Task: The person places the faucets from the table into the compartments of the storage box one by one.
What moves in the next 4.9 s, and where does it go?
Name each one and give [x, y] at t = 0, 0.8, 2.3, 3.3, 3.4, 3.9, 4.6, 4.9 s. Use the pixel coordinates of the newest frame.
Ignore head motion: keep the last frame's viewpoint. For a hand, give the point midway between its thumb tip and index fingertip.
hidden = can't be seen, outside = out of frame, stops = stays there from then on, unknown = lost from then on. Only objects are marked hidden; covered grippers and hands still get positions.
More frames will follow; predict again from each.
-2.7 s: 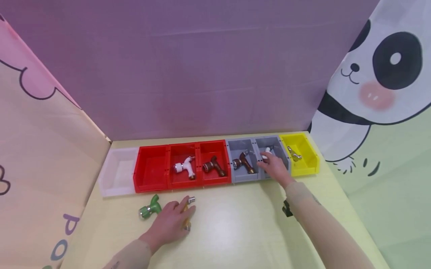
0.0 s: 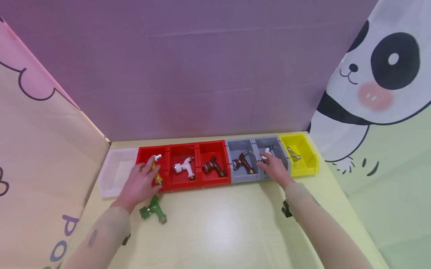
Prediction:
green faucet: [154, 208] [154, 208] [154, 208] [156, 207] [156, 207] [156, 206] [149, 198] [146, 194]
left hand: [162, 178] [159, 173] [161, 187] [166, 216] [166, 216] [165, 214] [159, 204] [156, 201]

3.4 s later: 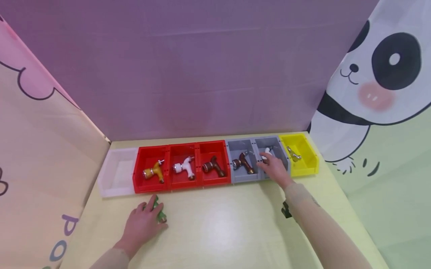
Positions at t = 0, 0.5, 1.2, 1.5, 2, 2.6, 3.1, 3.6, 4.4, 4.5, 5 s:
green faucet: [156, 207] [156, 206] [149, 198] [146, 194] [143, 189] [128, 179] [119, 175] [119, 174] stops
left hand: [166, 216] [164, 214] [159, 204] [156, 201] [152, 197] [138, 186] [129, 183] [129, 181] stops

